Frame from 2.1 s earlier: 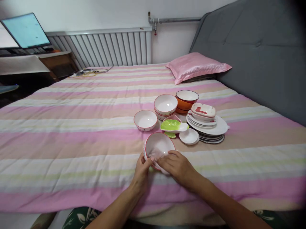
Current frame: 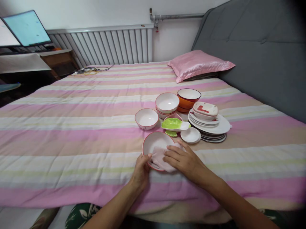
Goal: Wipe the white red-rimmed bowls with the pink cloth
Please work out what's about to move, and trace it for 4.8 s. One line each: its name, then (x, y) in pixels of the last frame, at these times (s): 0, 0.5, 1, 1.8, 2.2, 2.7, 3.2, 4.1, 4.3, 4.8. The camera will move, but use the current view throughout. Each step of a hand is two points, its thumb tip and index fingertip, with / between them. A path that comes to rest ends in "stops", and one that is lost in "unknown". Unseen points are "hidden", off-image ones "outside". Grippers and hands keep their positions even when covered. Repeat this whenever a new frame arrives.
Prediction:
pink cloth: (164, 160) (153, 166) (159, 166) (156, 163) (156, 166) (165, 163) (169, 158) (164, 155) (164, 158) (166, 161)
left hand: (153, 153)/(157, 151) (151, 155)/(152, 153) (151, 153)/(154, 152) (146, 156)/(151, 153) (151, 155)/(153, 151) (151, 154)/(155, 152) (156, 157)/(158, 152) (160, 162)/(158, 153) (158, 159)/(158, 153) (155, 155)/(158, 149)
right hand: (170, 161)/(163, 160) (159, 167)/(153, 163) (165, 170)/(155, 166) (162, 168)/(157, 166) (162, 171)/(155, 165) (170, 165)/(163, 164) (161, 175)/(154, 162) (159, 170)/(153, 165) (160, 171)/(153, 164) (169, 169)/(157, 162)

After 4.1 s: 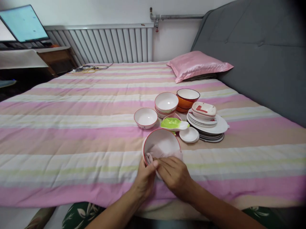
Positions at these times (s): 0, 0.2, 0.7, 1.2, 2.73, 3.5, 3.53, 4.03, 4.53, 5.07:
white red-rimmed bowl with cartoon print: (162, 149) (160, 151) (158, 148) (152, 147) (161, 162) (161, 163) (160, 163) (160, 162) (162, 158) (165, 155)
pink cloth: (163, 154) (162, 157) (164, 159) (187, 141) (158, 152) (160, 158) (160, 158) (168, 150) (173, 148) (181, 149)
left hand: (158, 161)/(157, 152) (157, 158)/(157, 152) (154, 154)/(157, 148) (145, 149)/(147, 141) (166, 175)/(153, 152) (163, 170)/(152, 147) (161, 169)/(152, 147) (170, 180)/(157, 152) (163, 171)/(168, 160) (162, 167)/(175, 167)
right hand: (158, 169)/(152, 164) (158, 170)/(151, 163) (167, 168)/(156, 161) (193, 133)/(187, 127) (157, 169)/(155, 150) (160, 177)/(154, 157) (158, 179)/(153, 159) (169, 166)/(164, 147) (177, 147)/(173, 138) (174, 136)/(169, 137)

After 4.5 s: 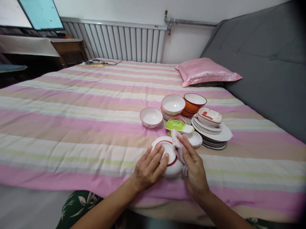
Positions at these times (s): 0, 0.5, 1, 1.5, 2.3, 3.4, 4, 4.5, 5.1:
white red-rimmed bowl with cartoon print: (167, 156) (169, 154) (174, 149) (170, 157) (168, 156) (168, 158) (167, 155) (168, 153) (169, 148)
pink cloth: (179, 148) (185, 150) (193, 150) (189, 149) (180, 148) (170, 150) (183, 146) (189, 150) (189, 154)
left hand: (166, 169)/(172, 159) (165, 165)/(179, 166) (162, 157)/(163, 140) (169, 184)/(169, 170) (171, 178)/(170, 167) (168, 173)/(160, 173) (168, 179)/(167, 168) (168, 179)/(167, 165) (169, 169)/(163, 144)
right hand: (183, 148)/(179, 138) (180, 137)/(174, 137) (190, 134)/(181, 134) unknown

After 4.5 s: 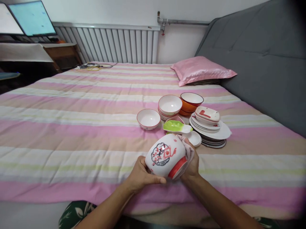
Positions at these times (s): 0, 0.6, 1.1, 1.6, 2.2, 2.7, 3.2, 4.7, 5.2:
white red-rimmed bowl with cartoon print: (166, 156) (168, 150) (168, 151) (159, 153) (156, 152) (155, 151) (153, 150) (156, 150) (156, 152)
pink cloth: (188, 152) (189, 156) (183, 156) (174, 154) (164, 150) (160, 150) (163, 142) (164, 147) (163, 146)
left hand: (167, 185)/(166, 170) (168, 173)/(162, 148) (167, 173)/(160, 139) (162, 166)/(150, 136) (159, 164)/(152, 137) (158, 163)/(152, 137) (156, 163)/(147, 136) (158, 166)/(148, 134) (158, 164)/(154, 137)
right hand: (186, 138)/(176, 136) (185, 136)/(180, 137) (184, 135)/(180, 137) (169, 140)/(168, 139) (158, 157)/(161, 133) (153, 164)/(153, 141) (161, 152)/(161, 135) (160, 163)/(154, 139) (155, 161)/(147, 146)

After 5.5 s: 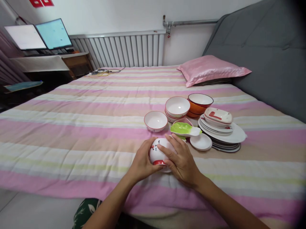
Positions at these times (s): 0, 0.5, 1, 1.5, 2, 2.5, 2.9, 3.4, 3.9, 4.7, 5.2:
pink cloth: (171, 148) (175, 145) (181, 150) (167, 147) (173, 146) (176, 143) (176, 144) (171, 143) (173, 147) (171, 148) (171, 150)
left hand: (165, 164)/(158, 139) (161, 163)/(153, 136) (161, 163)/(153, 136) (163, 162)/(155, 136) (164, 163)/(154, 134) (164, 161)/(162, 138) (164, 163)/(166, 142) (163, 162)/(165, 142) (164, 163)/(165, 140) (164, 165)/(159, 138) (162, 165)/(155, 135)
right hand: (166, 159)/(159, 146) (170, 162)/(176, 145) (178, 153)/(177, 143) (164, 159)/(167, 137) (176, 151)/(173, 143) (182, 140)/(175, 137) (182, 139)/(175, 136) (182, 146)/(172, 140) (169, 158)/(166, 137) (177, 154)/(165, 140) (174, 158)/(161, 144)

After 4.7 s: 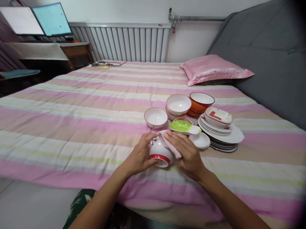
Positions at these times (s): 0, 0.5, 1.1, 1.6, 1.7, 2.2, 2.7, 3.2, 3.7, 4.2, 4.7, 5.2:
white red-rimmed bowl with cartoon print: (162, 150) (160, 149) (156, 146) (153, 149) (152, 148) (149, 143) (161, 147) (159, 147) (158, 145) (160, 147) (156, 144) (155, 146)
pink cloth: (171, 144) (170, 146) (168, 149) (159, 152) (159, 151) (163, 149) (172, 145) (169, 147) (170, 148) (165, 144) (169, 148) (164, 150)
left hand: (162, 161)/(159, 134) (160, 160)/(154, 130) (155, 156)/(150, 133) (155, 162)/(152, 129) (154, 163)/(154, 132) (155, 158)/(145, 129) (166, 160)/(153, 134) (163, 159)/(156, 132) (161, 157)/(153, 133) (159, 156)/(157, 135) (160, 156)/(150, 131) (158, 158)/(153, 133)
right hand: (176, 150)/(165, 136) (173, 154)/(161, 139) (166, 158)/(167, 143) (162, 161)/(157, 149) (161, 161)/(154, 149) (165, 159)/(162, 143) (169, 158)/(164, 142) (167, 158)/(164, 141) (168, 157)/(169, 139) (163, 160)/(154, 144) (165, 157)/(170, 140) (163, 159)/(162, 142)

